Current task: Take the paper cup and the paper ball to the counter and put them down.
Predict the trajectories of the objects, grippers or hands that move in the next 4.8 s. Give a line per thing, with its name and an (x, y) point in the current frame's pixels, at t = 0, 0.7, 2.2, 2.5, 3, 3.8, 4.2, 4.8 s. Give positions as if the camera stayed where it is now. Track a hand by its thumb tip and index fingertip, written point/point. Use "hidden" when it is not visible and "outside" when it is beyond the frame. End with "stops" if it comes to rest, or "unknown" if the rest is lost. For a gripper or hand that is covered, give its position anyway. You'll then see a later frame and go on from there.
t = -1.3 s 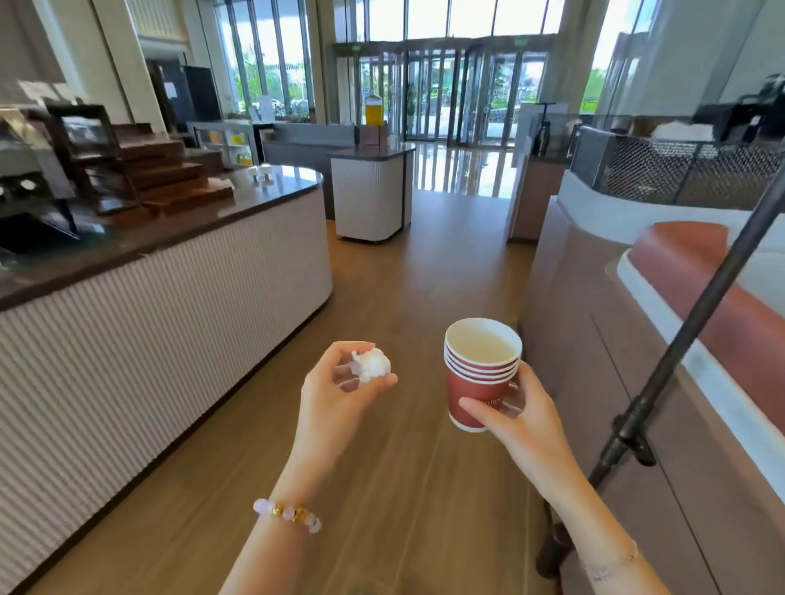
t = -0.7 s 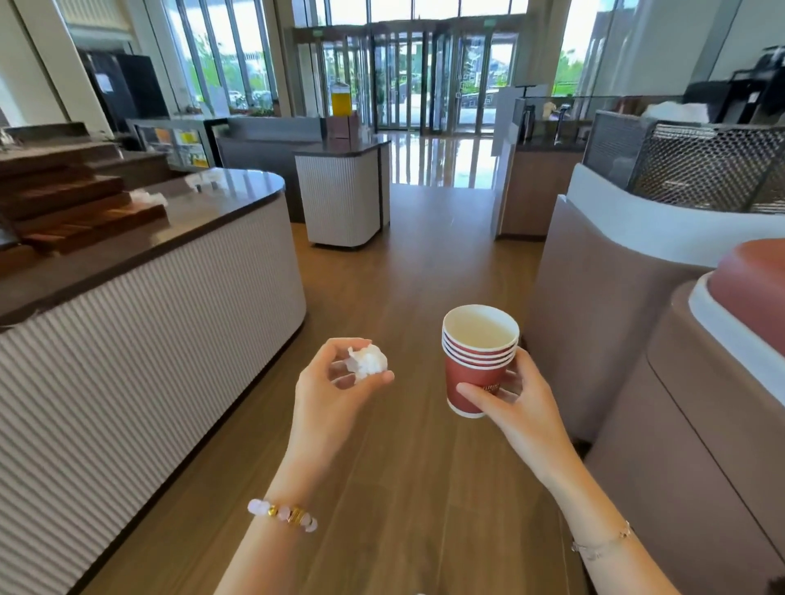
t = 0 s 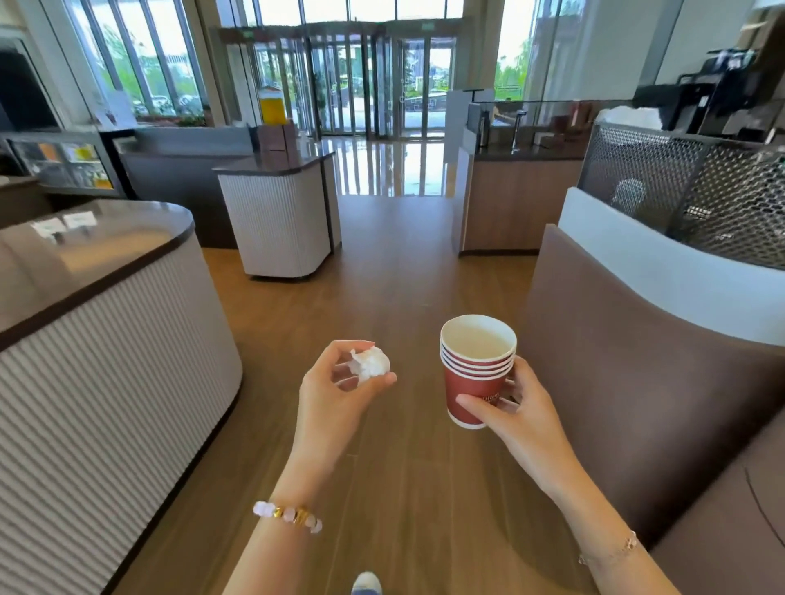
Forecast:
crumpled white paper ball: (372, 363) (377, 222) (473, 157) (501, 156) (564, 151) (663, 150) (679, 163) (714, 185)
stack of red paper cups: (476, 372) (430, 228) (498, 162) (526, 161) (587, 154) (669, 162) (671, 175) (700, 179)
left hand: (394, 376)/(376, 349) (387, 223)/(380, 208) (476, 156)/(475, 149) (503, 154)/(503, 149) (566, 150)/(567, 145) (663, 156)/(670, 152) (676, 170)/(688, 169) (707, 197)/(721, 191)
right hand: (457, 402)/(480, 357) (418, 238)/(437, 222) (489, 167)/(503, 160) (516, 165)/(531, 159) (578, 160)/(592, 151) (660, 165)/(678, 160) (666, 176)/(680, 174) (697, 184)/(702, 175)

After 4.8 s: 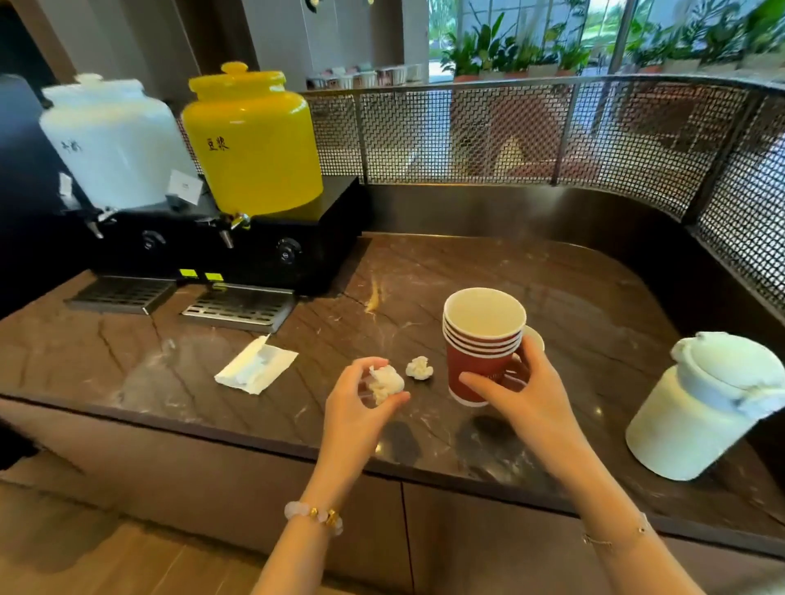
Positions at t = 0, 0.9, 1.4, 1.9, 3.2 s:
stack of red paper cups: (481, 347) (464, 341) (460, 335) (476, 313) (523, 328)
left hand: (408, 392)/(393, 364) (412, 396)/(402, 360) (406, 380)/(394, 337) (395, 337)/(391, 308) (438, 335)/(429, 310)
right hand: (460, 376)/(496, 328) (442, 364)/(484, 326) (439, 356)/(474, 322) (450, 335)/(500, 290) (499, 350)/(534, 316)

